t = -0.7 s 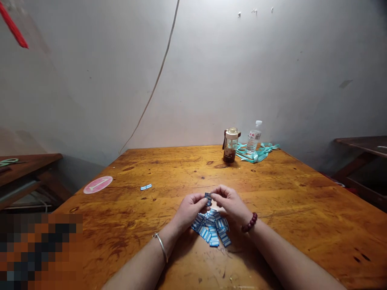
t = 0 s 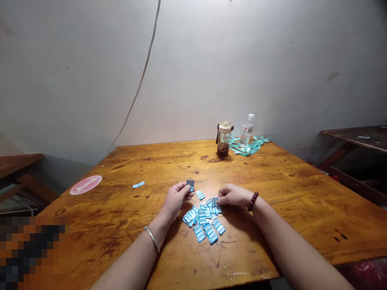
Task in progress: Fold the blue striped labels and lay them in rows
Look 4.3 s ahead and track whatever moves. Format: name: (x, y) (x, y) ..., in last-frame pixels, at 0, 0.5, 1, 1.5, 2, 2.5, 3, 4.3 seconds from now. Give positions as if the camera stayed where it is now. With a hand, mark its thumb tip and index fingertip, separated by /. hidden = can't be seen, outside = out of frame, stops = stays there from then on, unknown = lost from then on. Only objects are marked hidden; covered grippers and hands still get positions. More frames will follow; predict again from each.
blue striped label: (190, 184) (190, 184) (191, 185) (201, 194) (203, 198) (199, 195) (200, 195) (195, 190)
left hand: (192, 186)/(193, 187) (191, 185)/(193, 187) (191, 186)/(193, 188) (201, 195)/(203, 199) (204, 202)/(205, 206) (198, 200)/(198, 207) (199, 199)/(198, 205) (198, 191)/(199, 195)
right hand: (217, 202)/(221, 204) (220, 201)/(218, 195) (221, 205)/(218, 201) (220, 202)/(218, 204) (217, 205)/(213, 205) (219, 200)/(218, 201) (216, 199)/(214, 200) (214, 205)/(210, 202)

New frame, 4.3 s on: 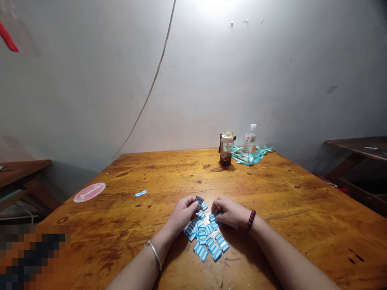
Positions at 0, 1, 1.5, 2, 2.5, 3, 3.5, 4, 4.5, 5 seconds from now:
left hand: (201, 202)/(202, 206) (203, 203)/(203, 206) (205, 207)/(206, 208) (205, 206)/(206, 208) (206, 205)/(206, 207) (204, 204)/(202, 205) (205, 204)/(204, 206) (207, 206)/(209, 214) (202, 202)/(209, 206) (202, 202)/(208, 208)
right hand: (218, 217)/(214, 213) (212, 204)/(213, 206) (212, 204)/(212, 205) (209, 202)/(210, 205) (208, 200)/(211, 206) (214, 192)/(216, 201) (209, 200)/(209, 204) (207, 205)/(207, 207) (206, 203)/(205, 204) (211, 200)/(208, 205)

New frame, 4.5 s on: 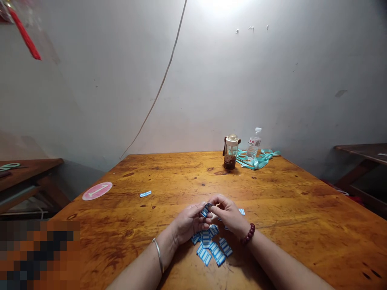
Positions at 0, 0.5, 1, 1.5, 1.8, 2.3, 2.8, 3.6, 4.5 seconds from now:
blue striped label: (206, 210) (208, 208) (221, 191) (223, 210) (223, 196) (183, 188) (183, 189) (186, 191) (187, 192)
small folded blue striped label: (213, 207) (213, 207) (213, 207) (213, 207) (213, 207) (204, 209) (202, 205) (197, 204) (199, 204)
left hand: (206, 205)/(213, 209) (206, 204)/(211, 211) (199, 199)/(202, 203) (204, 217)/(208, 221) (198, 199)/(200, 202) (185, 188)/(187, 191) (183, 188)/(186, 191) (186, 190)/(189, 193) (187, 191)/(189, 194)
right hand: (210, 206)/(209, 207) (215, 203)/(212, 208) (225, 192)/(224, 192) (225, 209)/(224, 209) (226, 194)/(225, 195) (209, 210)/(205, 210) (207, 203)/(208, 207) (199, 207)/(201, 210) (213, 211)/(210, 214)

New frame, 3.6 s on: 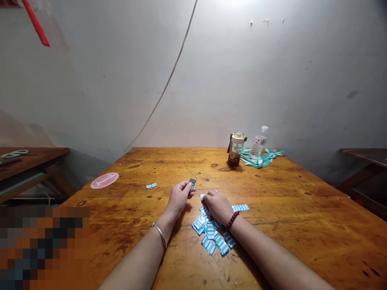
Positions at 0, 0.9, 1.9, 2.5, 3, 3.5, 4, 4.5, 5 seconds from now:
blue striped label: (192, 184) (193, 186) (195, 212) stops
blue striped label: (243, 208) (243, 208) (243, 208) (243, 208) (237, 207) (232, 206) (236, 203) (245, 204) (245, 204)
left hand: (193, 183)/(195, 186) (193, 184)/(195, 188) (194, 214)/(195, 212) (197, 195)/(197, 196) (195, 192)/(196, 195) (194, 192)/(195, 195) (195, 195)/(197, 196) (194, 190)/(196, 192) (195, 191)/(196, 193)
right hand: (204, 200)/(205, 204) (217, 205)/(214, 208) (235, 215)/(232, 211) (242, 201)/(240, 199) (239, 207)/(238, 206) (234, 203)/(231, 201) (238, 199)/(236, 201) (219, 210)/(216, 211) (213, 229)/(213, 224)

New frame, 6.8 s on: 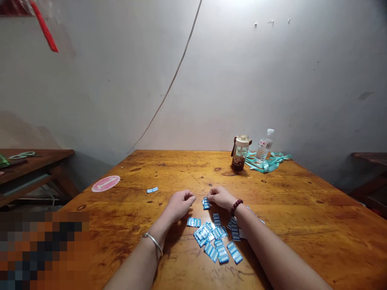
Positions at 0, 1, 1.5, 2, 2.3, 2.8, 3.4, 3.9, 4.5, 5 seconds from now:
left hand: (196, 197)/(195, 202) (201, 195)/(203, 200) (206, 197)/(209, 201) (209, 197)/(213, 203) (209, 200)/(212, 204) (212, 202)/(211, 202) (212, 202)/(214, 206) stops

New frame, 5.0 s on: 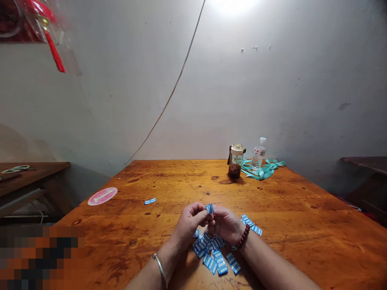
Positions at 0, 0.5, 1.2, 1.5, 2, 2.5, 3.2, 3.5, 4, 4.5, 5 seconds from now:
small folded blue striped label: (210, 209) (209, 211) (210, 209) (210, 209) (209, 209) (209, 215) (208, 213) (208, 211) (209, 216) stops
blue striped label: (233, 263) (233, 263) (233, 263) (233, 263) (233, 263) (233, 263) (215, 223) (208, 221) stops
right hand: (210, 210)/(209, 213) (210, 211)/(209, 214) (208, 211)/(209, 214) (209, 208)/(210, 212) (211, 206)/(213, 211) (217, 213)/(217, 217) (219, 223)/(219, 226) (211, 217)/(213, 220) (212, 220)/(214, 217) (213, 217)/(215, 217) (212, 214)/(212, 216)

